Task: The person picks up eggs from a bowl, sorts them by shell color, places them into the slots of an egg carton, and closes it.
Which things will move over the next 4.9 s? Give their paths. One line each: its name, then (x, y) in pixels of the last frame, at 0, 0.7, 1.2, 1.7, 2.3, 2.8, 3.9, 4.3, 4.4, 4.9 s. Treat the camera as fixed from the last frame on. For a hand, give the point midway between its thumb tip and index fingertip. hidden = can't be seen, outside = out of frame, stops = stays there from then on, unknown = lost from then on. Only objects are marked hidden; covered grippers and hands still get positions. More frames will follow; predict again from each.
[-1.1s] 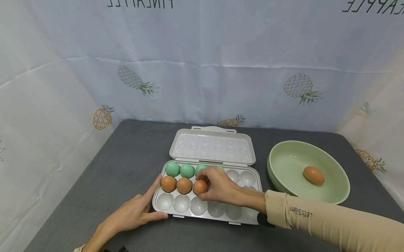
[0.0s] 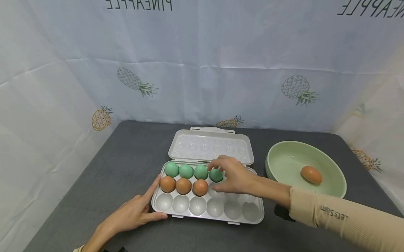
brown egg: (311, 175) (311, 173) (311, 172) (311, 173) (311, 173) (308, 172) (309, 175) (310, 173) (310, 172) (305, 164)
right hand: (212, 182) (287, 171) (306, 174) (310, 177) (314, 176) (310, 177) (312, 179) (311, 177) (310, 176) (304, 168)

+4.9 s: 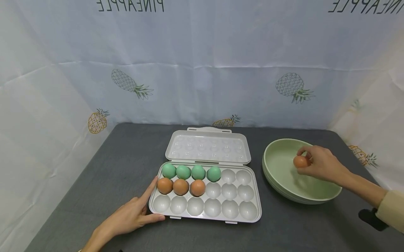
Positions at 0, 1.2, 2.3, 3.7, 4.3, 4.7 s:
brown egg: (301, 162) (268, 153) (232, 171) (213, 188) stops
right hand: (300, 165) (266, 158) (230, 176) (211, 195) (215, 190) (236, 174)

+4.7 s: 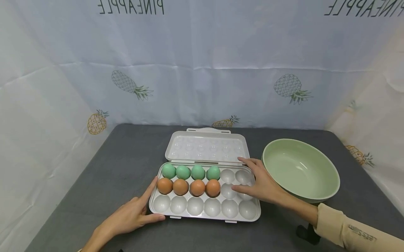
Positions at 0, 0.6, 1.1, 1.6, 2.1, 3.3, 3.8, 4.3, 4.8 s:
white plastic egg carton with hinged lid: (206, 176) (206, 176) (206, 176) (206, 176) (206, 173) (207, 170) (208, 172) (209, 179) (207, 192)
left hand: (159, 198) (160, 199) (155, 190) (157, 175) (158, 174) (157, 174) (157, 173) (157, 174) (156, 181)
right hand: (235, 173) (247, 168) (247, 172) (250, 167) (250, 166) (255, 170) (257, 174) (259, 181) (262, 196)

